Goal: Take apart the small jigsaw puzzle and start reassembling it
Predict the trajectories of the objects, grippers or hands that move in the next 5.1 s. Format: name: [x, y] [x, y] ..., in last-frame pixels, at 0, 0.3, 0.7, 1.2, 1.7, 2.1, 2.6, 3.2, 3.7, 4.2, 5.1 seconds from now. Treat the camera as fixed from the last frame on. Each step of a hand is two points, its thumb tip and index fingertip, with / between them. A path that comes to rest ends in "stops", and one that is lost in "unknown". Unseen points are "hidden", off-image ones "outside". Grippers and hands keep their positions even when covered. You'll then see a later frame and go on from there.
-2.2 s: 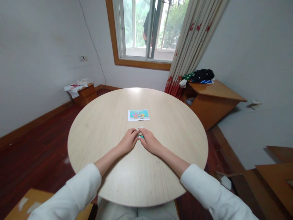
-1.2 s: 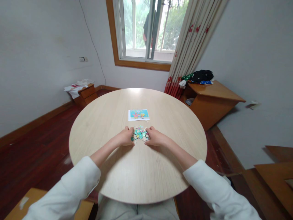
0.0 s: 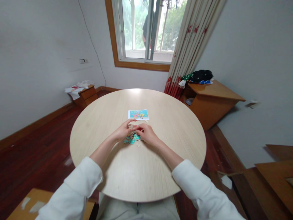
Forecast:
left hand: [137, 129]/[137, 121] [138, 133]/[139, 122] [138, 129]/[136, 120] [138, 132]/[135, 125] [137, 133]/[136, 127] [135, 132]/[133, 133] [133, 145]/[127, 128] [135, 146]/[129, 129] [141, 140]/[138, 124] [125, 158]/[125, 134] [123, 159]/[123, 138]
right hand: [137, 131]/[134, 131] [134, 131]/[132, 129] [136, 129]/[134, 129] [136, 129]/[136, 130] [137, 129]/[139, 131] [139, 128]/[139, 130] [145, 134]/[151, 124] [144, 126]/[141, 124] [139, 132]/[138, 125] [155, 151]/[156, 131] [153, 152]/[153, 135]

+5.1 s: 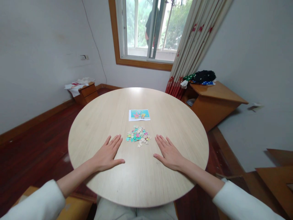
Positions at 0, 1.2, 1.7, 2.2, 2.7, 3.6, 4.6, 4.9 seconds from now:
turquoise puzzle piece: hidden hidden hidden hidden hidden hidden [119, 141] [112, 142]
left hand: [123, 161]/[123, 139] [123, 127]/[119, 130] [129, 132]/[127, 133] [125, 133]/[127, 132] [128, 139]/[128, 135] [127, 142]/[128, 140] [116, 138]/[117, 137] [110, 140]/[112, 140]
right hand: [154, 155]/[155, 137] [133, 144]/[134, 130] [137, 138]/[135, 134] [143, 137]/[136, 133] [142, 138]/[139, 134] [143, 146]/[141, 143] [145, 146]/[143, 146] [144, 146]/[143, 146]

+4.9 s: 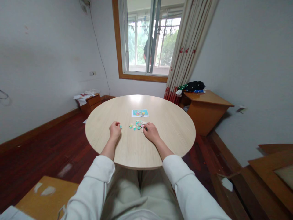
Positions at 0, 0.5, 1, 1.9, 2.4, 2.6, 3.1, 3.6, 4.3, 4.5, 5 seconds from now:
bunch of small jigsaw puzzle pieces: [139, 126] [139, 126] [139, 126] [139, 126] [139, 126] [139, 126] [146, 126] [146, 126] [155, 127] [162, 127] [159, 127]
turquoise puzzle piece: [121, 126] [120, 127] [124, 127] [123, 128] [123, 130] [121, 131] [121, 132] [120, 133] stops
left hand: [119, 124]/[121, 125] [118, 124]/[119, 125] [124, 123]/[123, 124] [121, 126]/[124, 125] [122, 128]/[123, 128] [121, 131]/[122, 131] [118, 129]/[120, 129] [121, 129]/[119, 129] [123, 133]/[122, 133] stops
right hand: [144, 129]/[144, 129] [145, 128]/[144, 129] [145, 129]/[144, 129] [146, 128]/[144, 129] [146, 128]/[144, 128] [146, 128]/[144, 129] [133, 127]/[132, 126] [135, 127]/[134, 128] [141, 125]/[141, 122] [149, 125]/[149, 121] [133, 124]/[132, 121]

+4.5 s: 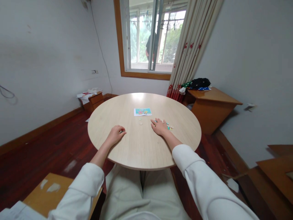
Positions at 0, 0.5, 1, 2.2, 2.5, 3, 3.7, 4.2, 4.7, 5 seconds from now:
turquoise puzzle piece: [121, 132] [120, 132] [121, 132] [127, 133] stops
turquoise puzzle piece: hidden hidden hidden [161, 133] [144, 136] [140, 131] [137, 130] stops
blue and pink puzzle piece: hidden hidden hidden [160, 130] [160, 130] [160, 130] [153, 131] [148, 132] [135, 137] [135, 137]
left hand: [126, 132]/[125, 132] [125, 132]/[125, 133] [125, 132]/[125, 133] [126, 138]/[129, 136] [127, 138]/[131, 135] [128, 138]/[132, 137] [130, 139]/[132, 135] stops
right hand: [152, 124]/[152, 120] [135, 123]/[135, 119] [156, 124]/[155, 120] [162, 137]/[158, 136] [146, 138]/[141, 136] [140, 132]/[140, 132] [158, 134]/[158, 132] [151, 138]/[148, 132] [153, 132]/[154, 125] [157, 131]/[156, 128]

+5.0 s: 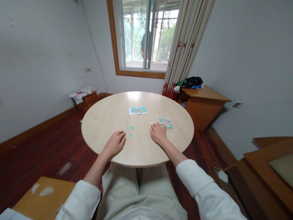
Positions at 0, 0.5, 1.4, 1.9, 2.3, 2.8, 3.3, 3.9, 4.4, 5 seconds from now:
turquoise puzzle piece: hidden hidden [143, 127] [142, 128] [139, 128] [135, 129] [136, 129] hidden hidden [133, 128]
turquoise and yellow puzzle piece: hidden hidden hidden hidden [155, 125] [154, 125] [153, 125] [145, 126] stops
left hand: [125, 138]/[127, 135] [127, 140]/[129, 135] [124, 137]/[126, 136] [123, 137]/[125, 135] [120, 133]/[125, 131] [131, 132]/[131, 129] [140, 136]/[139, 131] [141, 135]/[139, 130] [143, 131]/[139, 128] [131, 131]/[131, 132]
right hand: [152, 128]/[151, 126] [150, 128]/[147, 126] [145, 126]/[142, 124] [146, 125]/[143, 123] [142, 132]/[139, 129] [153, 130]/[149, 123] [153, 126]/[152, 127] [155, 131]/[151, 127] [161, 132]/[159, 129] [159, 131]/[154, 132]

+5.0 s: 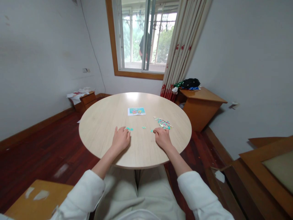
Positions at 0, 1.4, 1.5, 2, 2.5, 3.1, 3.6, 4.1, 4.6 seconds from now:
yellow-green puzzle piece: hidden hidden hidden hidden [150, 131] [143, 134] [143, 134] stops
left hand: [129, 133]/[129, 133] [120, 126]/[120, 130] [115, 128]/[116, 131] [114, 133]/[114, 130] [126, 137]/[127, 137] [132, 141]/[136, 138] [147, 143]/[146, 138] [141, 147]/[142, 148] [130, 146]/[133, 143]
right hand: [157, 133]/[152, 133] [159, 133]/[158, 131] [160, 134]/[158, 132] [160, 130]/[158, 127] [152, 132]/[149, 133] [151, 134]/[146, 132] stops

